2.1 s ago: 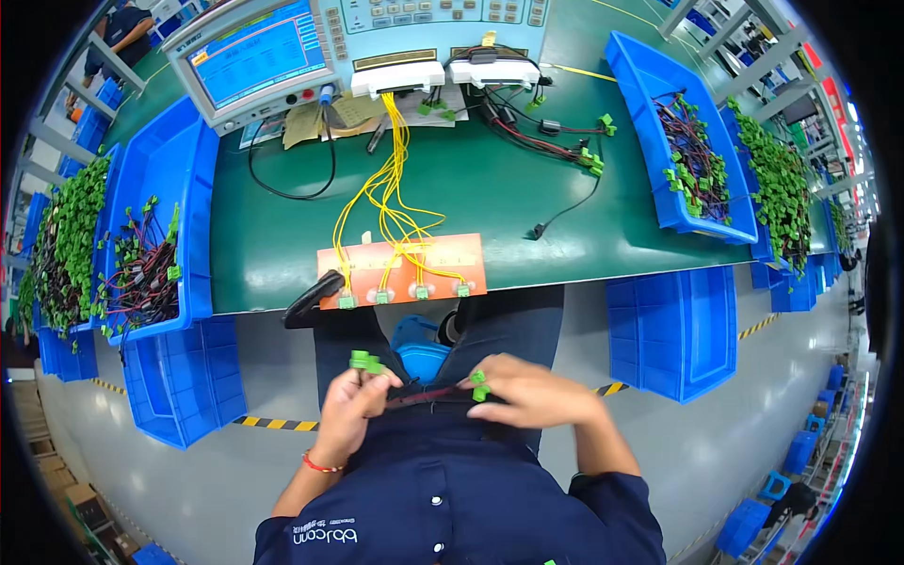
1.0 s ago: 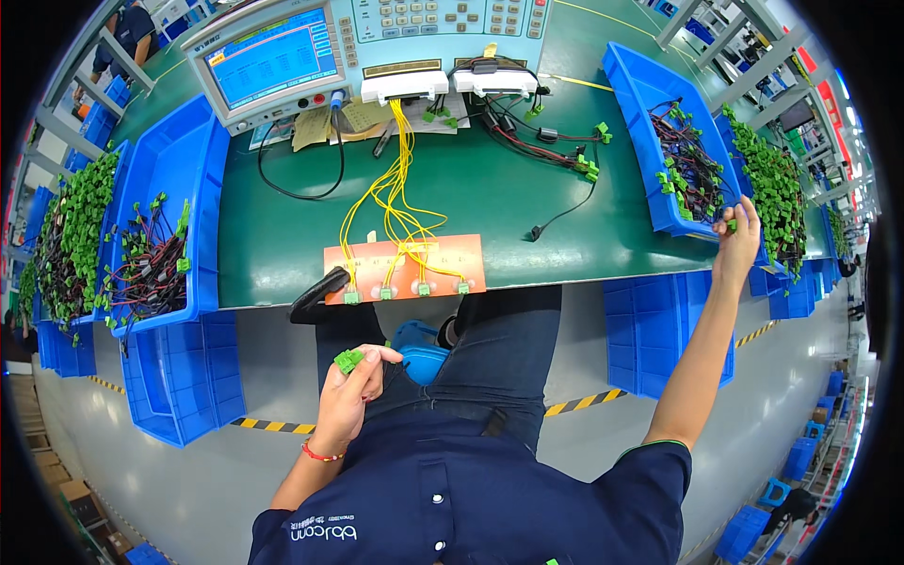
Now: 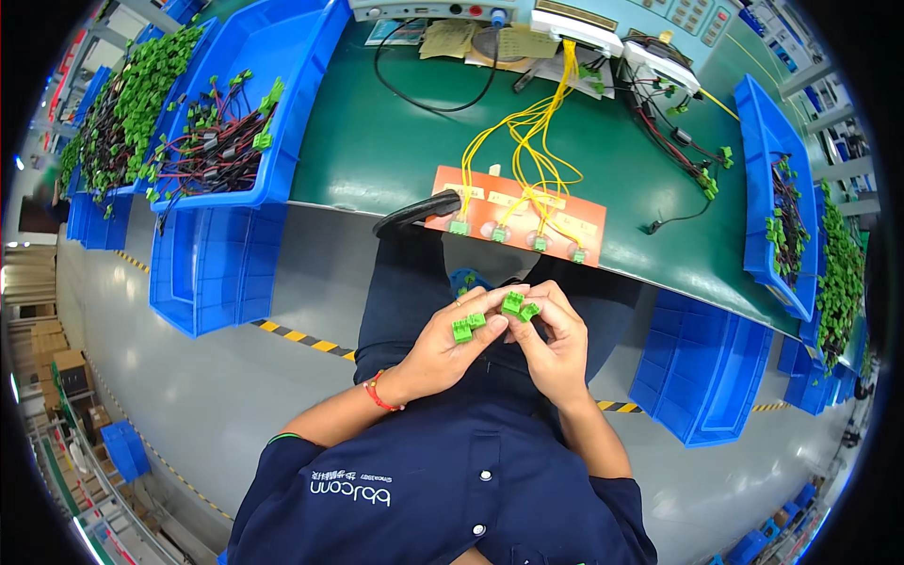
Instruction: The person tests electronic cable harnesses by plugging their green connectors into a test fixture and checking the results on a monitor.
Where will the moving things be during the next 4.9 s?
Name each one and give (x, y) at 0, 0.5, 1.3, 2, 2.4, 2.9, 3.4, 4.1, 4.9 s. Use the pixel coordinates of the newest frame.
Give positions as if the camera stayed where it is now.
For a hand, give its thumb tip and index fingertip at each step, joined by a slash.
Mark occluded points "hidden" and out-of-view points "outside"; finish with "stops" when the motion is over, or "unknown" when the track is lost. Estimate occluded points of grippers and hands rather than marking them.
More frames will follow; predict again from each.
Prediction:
cable harness with green connectors: (466, 328) (415, 282) (419, 272) (410, 272) (442, 292) (448, 303) (419, 303) (438, 311) (427, 330)
cable harness with green connectors: (518, 308) (480, 297) (470, 295) (473, 278) (478, 286) (488, 303) (470, 325) (481, 319) (475, 307)
left hand: (505, 322)/(519, 290) (442, 267)/(459, 277) (449, 259)/(461, 267) (439, 256)/(455, 264) (470, 291)/(480, 276) (479, 304)/(495, 294) (458, 302)/(469, 309) (474, 301)/(480, 320) (454, 312)/(457, 299)
right hand: (509, 320)/(511, 311) (515, 298)/(490, 297) (488, 257)/(473, 289) (494, 268)/(480, 270) (513, 297)/(497, 299) (511, 299)/(489, 305) (519, 322)/(494, 328) (539, 312)/(517, 313) (534, 286)/(506, 298)

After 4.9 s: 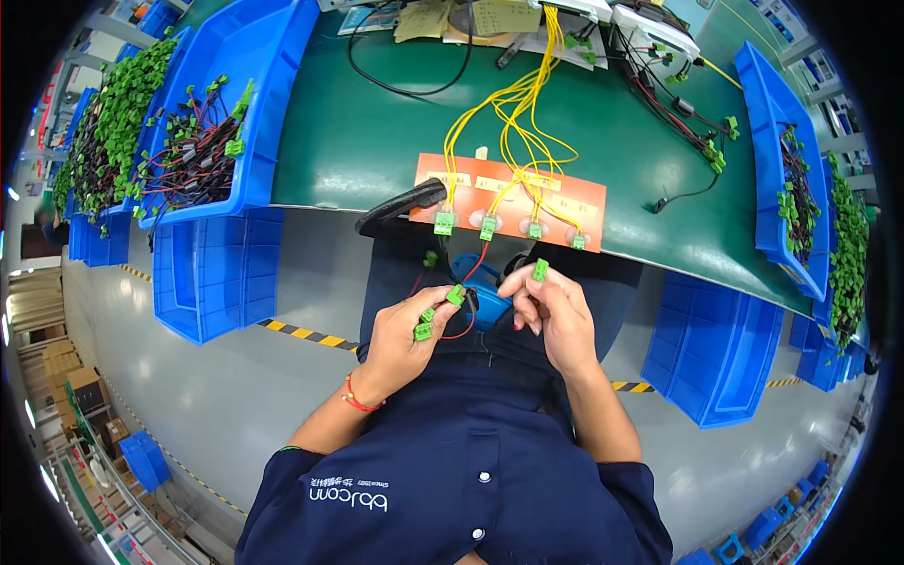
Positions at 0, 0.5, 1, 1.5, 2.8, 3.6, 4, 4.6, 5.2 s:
cable harness with green connectors: (424, 326) (429, 327) (472, 300) (487, 282) (459, 321) (442, 280) (402, 277) (395, 263) (414, 254)
cable harness with green connectors: (473, 299) (473, 297) (509, 289) (517, 275) (511, 286) (504, 281) stops
left hand: (451, 306)/(454, 292) (461, 306)/(470, 292) (512, 284)/(529, 294) (523, 264)/(539, 284) (492, 309)/(511, 289) (476, 273)/(476, 267) (418, 272)/(432, 253) (414, 246)/(450, 243) (438, 236)/(469, 242)
right hand: (534, 275)/(505, 288) (527, 259)/(500, 279) (573, 269)/(548, 287) (570, 263)/(545, 282) (492, 317)/(493, 276) (612, 303)/(599, 293) (635, 312)/(608, 299) (560, 308)/(555, 298) (605, 276)/(595, 311)

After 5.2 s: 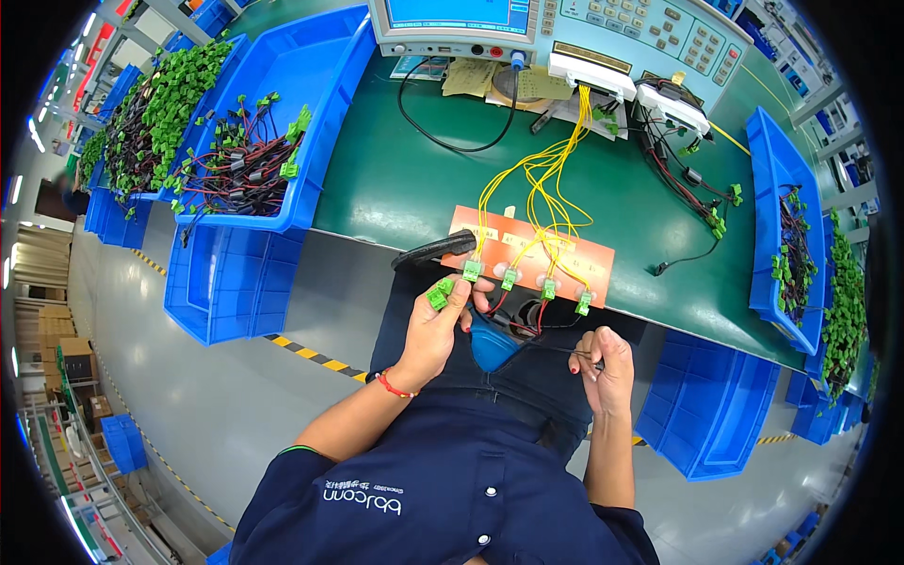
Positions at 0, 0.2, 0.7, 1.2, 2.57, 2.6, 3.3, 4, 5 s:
cable harness with green connectors: (439, 294) (442, 294) (455, 304) (453, 299) (516, 315) (516, 315) (476, 343) (475, 313) (420, 324)
cable harness with green connectors: (516, 328) (515, 329) (521, 331) (522, 327) (544, 332) (544, 332) (531, 333) (524, 322) (511, 323)
left hand: (463, 280)/(489, 288) (465, 281)/(490, 287) (499, 301)/(510, 303) (495, 288)/(506, 289) (545, 301)/(559, 309) (545, 301)/(559, 310) (510, 331)/(526, 333) (505, 298)/(523, 303) (447, 303)/(464, 304)

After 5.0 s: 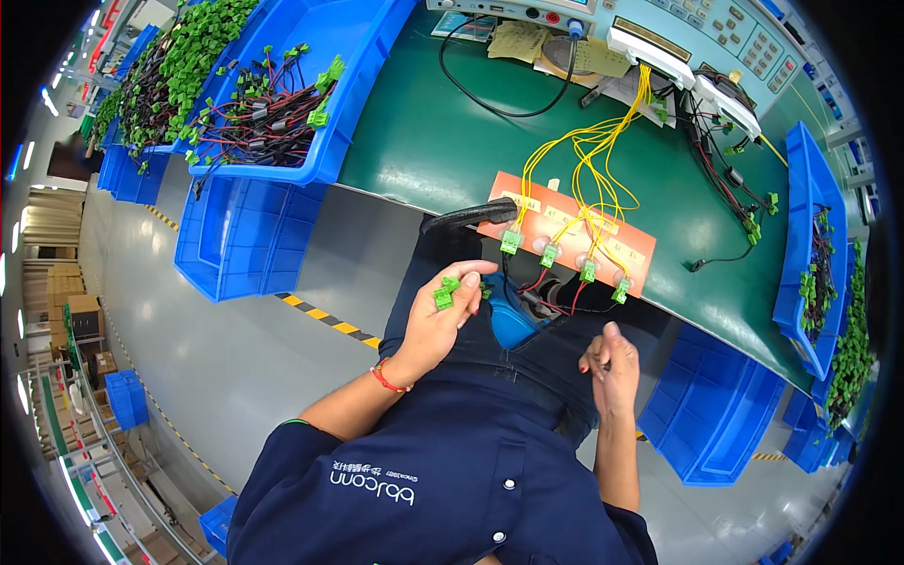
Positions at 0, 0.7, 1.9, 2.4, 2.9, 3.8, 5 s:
cable harness with green connectors: (445, 294) (463, 296) (479, 310) (479, 310) (479, 310) (478, 311) (489, 316)
cable harness with green connectors: (537, 301) (538, 312) (533, 318) (532, 320) (536, 323) (540, 319) (532, 331)
left hand: (476, 273)/(492, 276) (498, 286)/(509, 279) (511, 301)/(519, 304) (512, 302)/(518, 306) (511, 302)/(516, 312) (511, 305)/(522, 300) (523, 315)/(536, 321)
right hand: (616, 326)/(606, 362) (650, 429)/(650, 441) (614, 338)/(613, 377) (611, 326)/(603, 361) (606, 308)/(580, 321) (613, 291)/(592, 297) (504, 354)/(504, 328)

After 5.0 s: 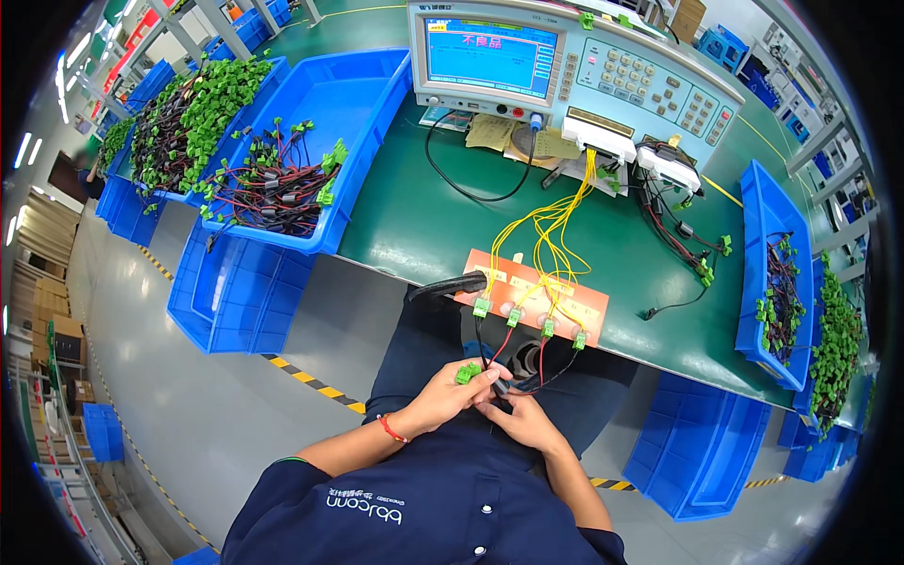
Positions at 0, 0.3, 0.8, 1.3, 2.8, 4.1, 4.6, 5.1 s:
cable harness with green connectors: (466, 373) (464, 368) (455, 370) (451, 369) (456, 388) (443, 373) (446, 379) (445, 383)
cable harness with green connectors: (506, 386) (509, 382) (508, 379) (505, 379) (505, 416) (462, 359) stops
left hand: (496, 370)/(509, 376) (493, 365)/(503, 375) (486, 370)/(496, 377) (479, 367)/(484, 381) (484, 392)/(493, 426) (484, 376)/(494, 383) (484, 381)/(496, 389) (482, 384)/(494, 388)
right hand: (482, 409)/(481, 385) (571, 399)/(560, 388) (535, 390)/(536, 374) (539, 412)/(539, 376) (523, 450)/(508, 433) (849, 328)/(851, 317) (866, 335)/(869, 325) unknown

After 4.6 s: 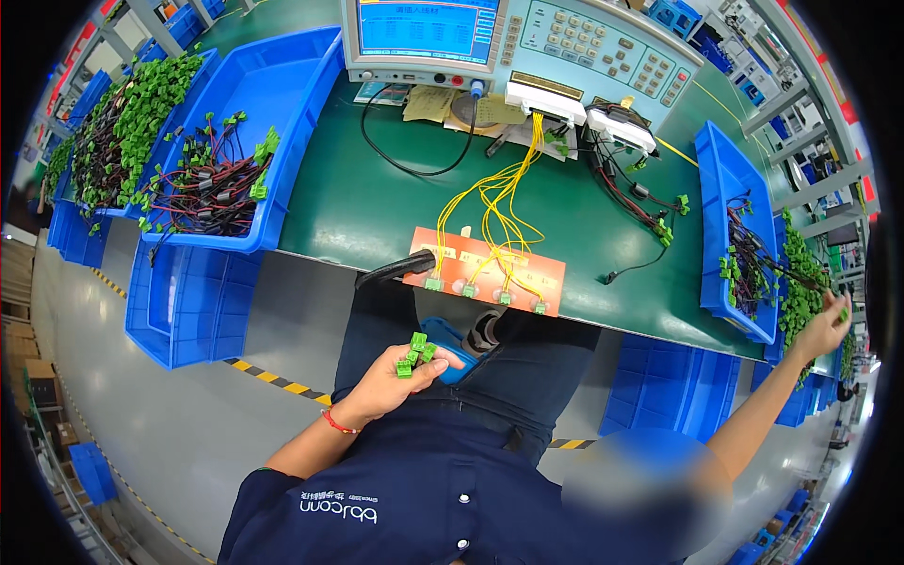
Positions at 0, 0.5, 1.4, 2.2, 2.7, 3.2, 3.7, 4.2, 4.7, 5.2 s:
cable harness with green connectors: (407, 366) (406, 370) (451, 383) (402, 326) (387, 317) (419, 343) (410, 364) (406, 372) stops
cable harness with green connectors: (422, 347) (420, 349) (463, 357) (410, 304) (398, 297) (429, 328) (423, 352) (419, 360) stops
cable harness with green connectors: (794, 277) (842, 306) (485, 356) (449, 338) (443, 328) (453, 332) (458, 364) (440, 379) (447, 364) (448, 362)
left hand: (446, 363)/(459, 369) (444, 366)/(457, 369) (488, 383)/(499, 371) (434, 307)/(448, 321) (420, 302)/(439, 307) (445, 342)/(454, 321) (448, 376)/(465, 360) (433, 391)/(447, 388) (436, 381)/(446, 385) (439, 382)/(450, 384)
right hand: (837, 292)/(839, 282) (857, 298)/(861, 289) (490, 371)/(460, 332) (465, 360)/(458, 338) (467, 317)/(461, 309) (481, 314)/(469, 315) (510, 346)/(488, 346) (524, 342)/(501, 333) (510, 321)/(486, 323) (509, 320)/(483, 327)

